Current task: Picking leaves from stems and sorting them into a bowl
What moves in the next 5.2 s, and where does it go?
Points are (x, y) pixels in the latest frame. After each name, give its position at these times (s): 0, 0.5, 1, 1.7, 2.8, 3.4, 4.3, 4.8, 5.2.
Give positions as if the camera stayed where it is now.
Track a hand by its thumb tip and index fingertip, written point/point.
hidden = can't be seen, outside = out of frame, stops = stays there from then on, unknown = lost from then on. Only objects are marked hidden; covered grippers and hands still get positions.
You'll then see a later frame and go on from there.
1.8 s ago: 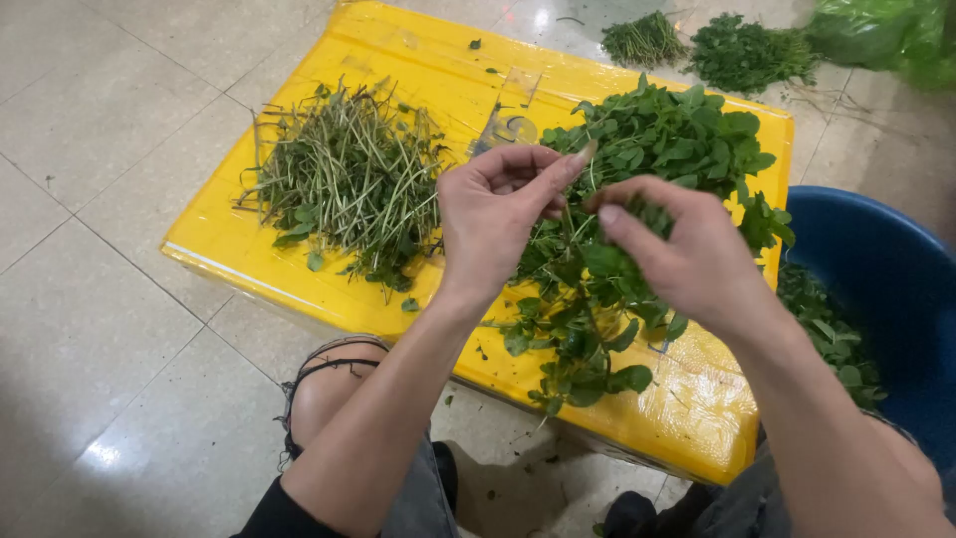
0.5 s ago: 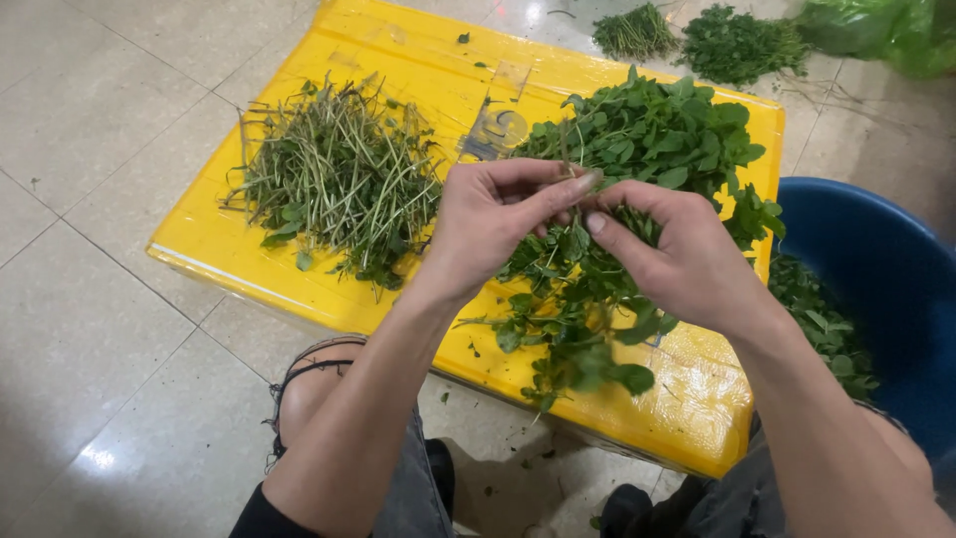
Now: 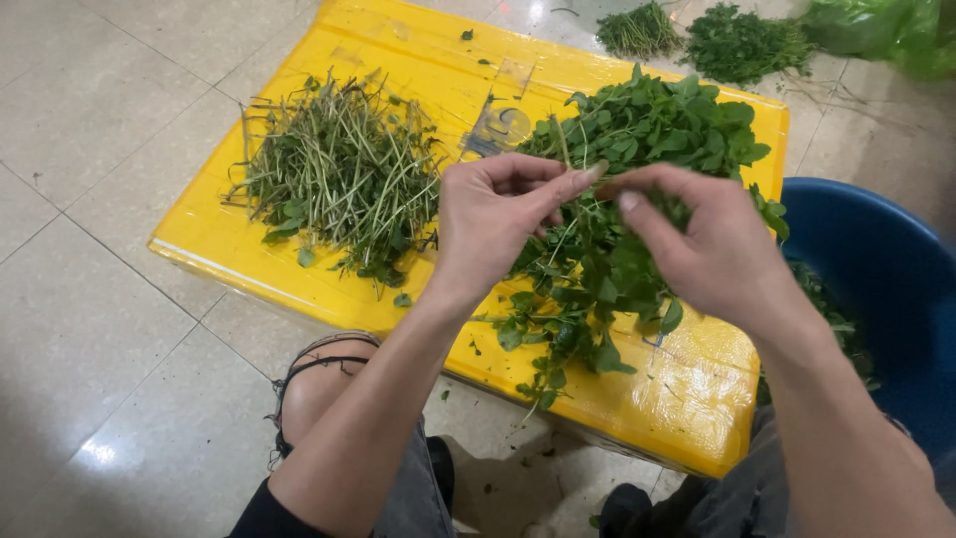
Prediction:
long leafy mint stem: (589, 232) (583, 226) (548, 203) (571, 211) (566, 169) (576, 164) (520, 131) (496, 141) (503, 122)
handful of mint leaves: hidden hidden hidden hidden (649, 234) (638, 237) (610, 253) (631, 232) (649, 231)
left hand: (583, 184)/(569, 180) (570, 171)/(564, 163) (555, 141)/(530, 147) (576, 186)/(560, 175) (580, 198)/(571, 188) (584, 189)/(577, 181) (543, 164)/(535, 174) (535, 152)/(529, 164) (571, 173)/(554, 181)
right hand: (624, 211)/(611, 197) (662, 188)/(656, 179) (831, 185)/(814, 186) (585, 222)/(574, 222) (644, 202)/(627, 205) (616, 222)/(606, 220) (596, 255)/(591, 241) (610, 230)/(600, 222) (633, 211)/(616, 210)

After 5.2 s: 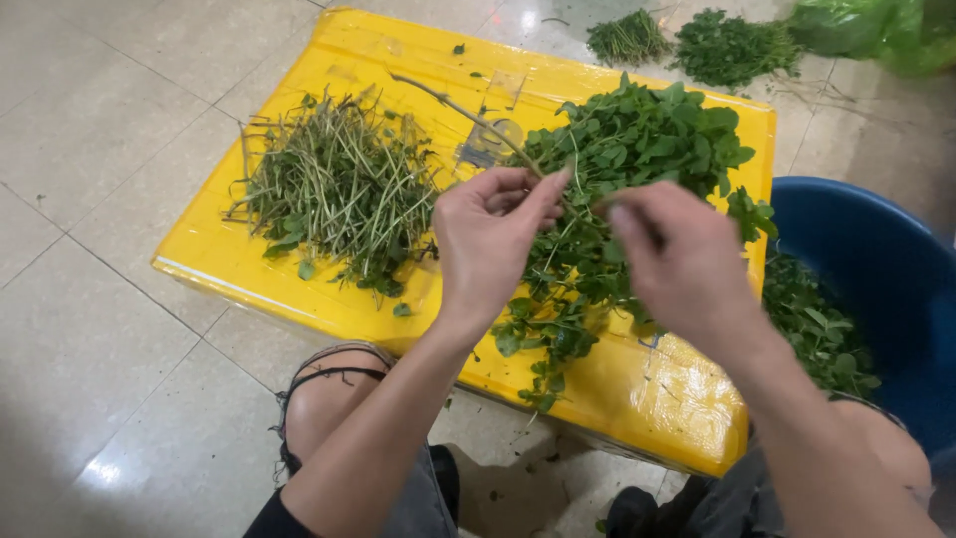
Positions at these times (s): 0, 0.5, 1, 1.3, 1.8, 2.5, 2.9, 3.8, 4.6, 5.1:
long leafy mint stem: (493, 130) (386, 101) hidden hidden hidden hidden hidden hidden hidden hidden
leafy mint sprig: hidden hidden (575, 317) (622, 236) (589, 215) (588, 238) (604, 240) (571, 235) (544, 177) (583, 192)
handful of mint leaves: (639, 232) (610, 243) (659, 235) (691, 231) (652, 233) (653, 241) (655, 240) (660, 239) (659, 233) (704, 199)
left hand: (560, 177)/(545, 185) (422, 150)/(413, 147) (485, 201)/(479, 191) (484, 169)/(486, 165) (567, 176)/(558, 172) (588, 211)/(579, 204) (592, 211)/(585, 213) (555, 186)/(553, 195) (511, 154)/(512, 160) (542, 169)/(540, 173)
right hand: (622, 213)/(606, 212) (617, 216)/(602, 237) (615, 323)/(605, 315) (637, 249)/(650, 232) (603, 245)/(602, 235) (609, 246)/(592, 240) (619, 232)/(598, 248) (646, 200)/(630, 224) (628, 234)/(614, 234) (695, 188)/(694, 195)

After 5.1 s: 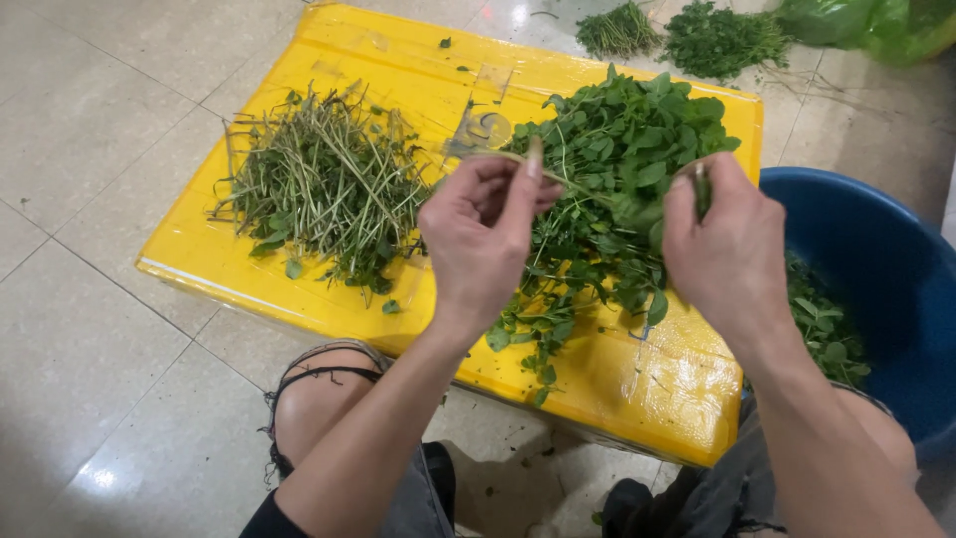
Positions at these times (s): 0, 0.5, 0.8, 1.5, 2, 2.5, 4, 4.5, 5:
leafy mint sprig: (575, 188) (528, 164) (486, 151) hidden hidden hidden hidden hidden hidden
leafy mint sprig: hidden hidden hidden (590, 230) (563, 247) (543, 242) (546, 251) (557, 247) (567, 253)
handful of mint leaves: (696, 194) (629, 236) (645, 210) (643, 228) (649, 221) (660, 212) (682, 202) (664, 209) (658, 218)
left hand: (534, 166)/(532, 170) (546, 172)/(542, 180) (489, 149)/(493, 154) (493, 160)/(499, 174) (551, 176)/(548, 188) (540, 170)/(542, 196) (573, 185)/(576, 199) (549, 170)/(553, 182) (548, 165)/(550, 189)
right hand: (688, 183)/(687, 190) (608, 227)/(599, 205) (620, 204)/(609, 218) (594, 245)/(603, 233) (609, 224)/(609, 221) (627, 205)/(618, 194) (640, 206)/(626, 198) (638, 189)/(623, 217) (606, 222)/(597, 215)

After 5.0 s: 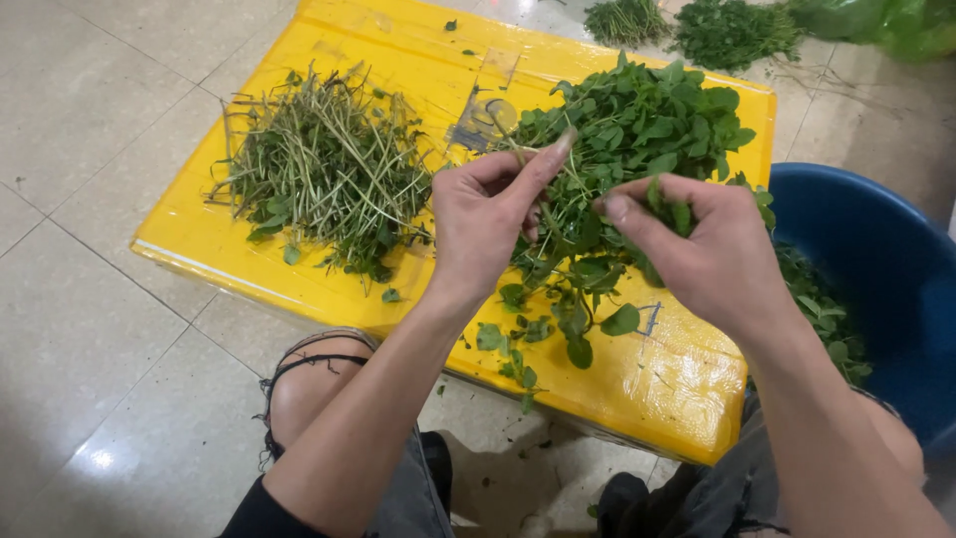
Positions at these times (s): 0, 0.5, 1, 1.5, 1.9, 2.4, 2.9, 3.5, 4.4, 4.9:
leafy mint sprig: hidden (585, 248) (584, 239) (578, 206) (585, 194) (515, 171) (476, 122) (559, 158) (454, 139) hidden
handful of mint leaves: (669, 212) (631, 248) (640, 235) (656, 220) (633, 224) (623, 250) (671, 181) (657, 204) (644, 221) (557, 378)
left hand: (558, 155)/(559, 180) (445, 104)/(451, 116) (587, 199)/(596, 202) (586, 192)/(582, 195) (588, 191)/(590, 182) (488, 125)/(493, 133) (484, 129)/(483, 119) (570, 172)/(568, 165) (437, 118)/(434, 109) (442, 149)/(433, 137)
right hand: (615, 215)/(606, 208) (597, 255)/(591, 246) (610, 245)/(591, 238) (617, 214)/(600, 226) (604, 228)/(594, 236) (598, 257)/(586, 237) (671, 178)/(665, 199) (615, 202)/(607, 210) (645, 194)/(628, 214) (558, 401)/(550, 366)

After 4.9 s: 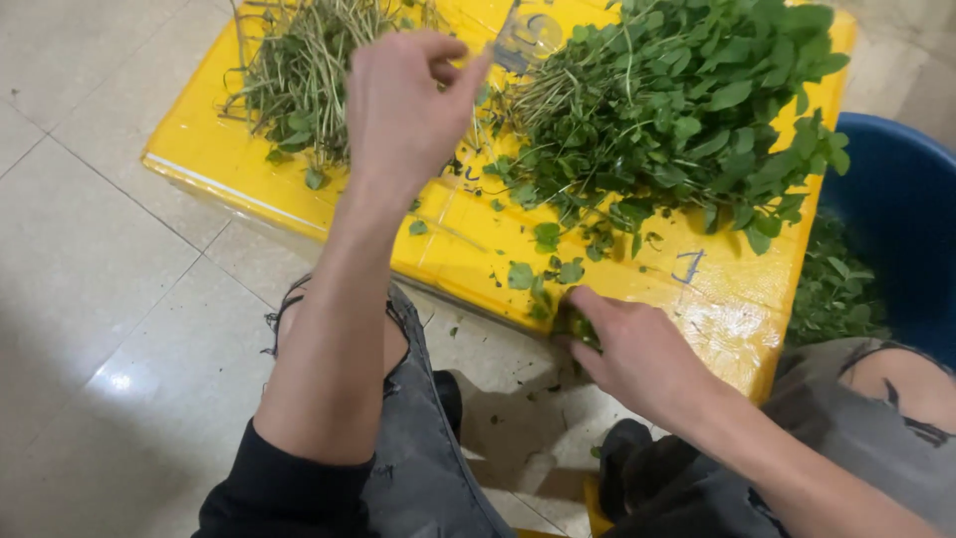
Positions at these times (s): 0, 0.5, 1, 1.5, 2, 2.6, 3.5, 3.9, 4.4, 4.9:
short mint sprig: hidden (613, 230) (646, 171) (692, 102) (641, 93) (679, 137) hidden hidden hidden hidden
handful of mint leaves: (583, 326) (920, 241) hidden hidden hidden hidden hidden hidden hidden hidden
left hand: (479, 64)/(469, 50) (569, 214)/(579, 217) (629, 191)/(639, 187) (646, 133)/(646, 142) (652, 129)/(646, 124) (658, 172)/(642, 160) (437, 114)/(421, 112) (484, 92)/(478, 82) (630, 143)/(630, 135) (600, 74)/(592, 73)
right hand: (582, 350)/(576, 314) (939, 269)/outside (676, 170)/(655, 118) (719, 104)/(699, 97) (664, 152)/(645, 150) (690, 109)/(671, 98) (655, 170)/(633, 162) (648, 115)/(646, 112) (674, 105)/(653, 100) (661, 150)/(639, 160)

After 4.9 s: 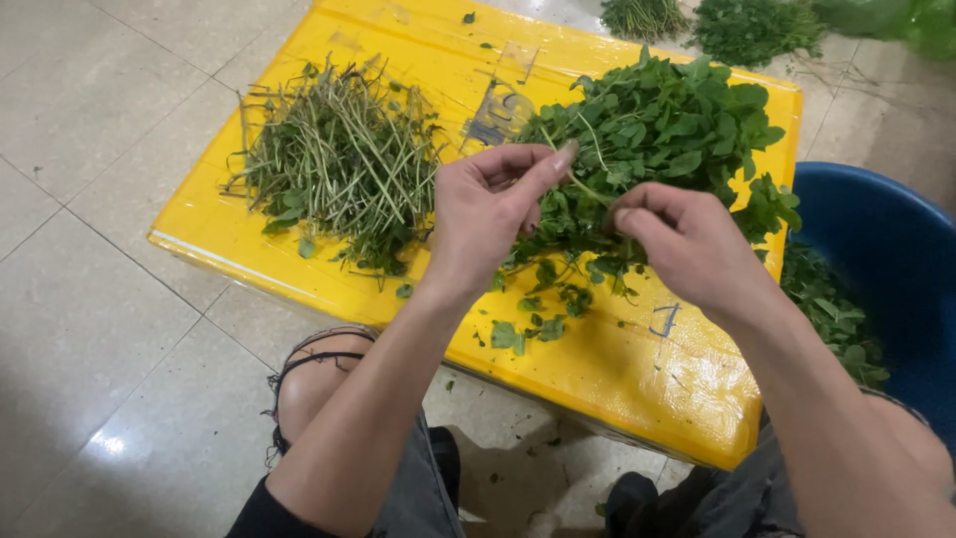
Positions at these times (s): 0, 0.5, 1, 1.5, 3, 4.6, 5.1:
thin mint sprig: hidden hidden (607, 158) (587, 178) hidden hidden hidden
handful of mint leaves: hidden hidden hidden (617, 224) (639, 231) (900, 297) hidden
left hand: (561, 157)/(556, 154) (592, 187)/(582, 174) (479, 170)/(470, 175) (565, 166)/(563, 159) (518, 199)/(512, 196) (557, 310)/(537, 298) (523, 296)/(528, 285)
right hand: (626, 215)/(608, 224) (621, 203)/(606, 203) (614, 178)/(624, 171) (596, 187)/(581, 195) (615, 171)/(599, 202) (903, 315)/(902, 270) (676, 270)/(660, 254)

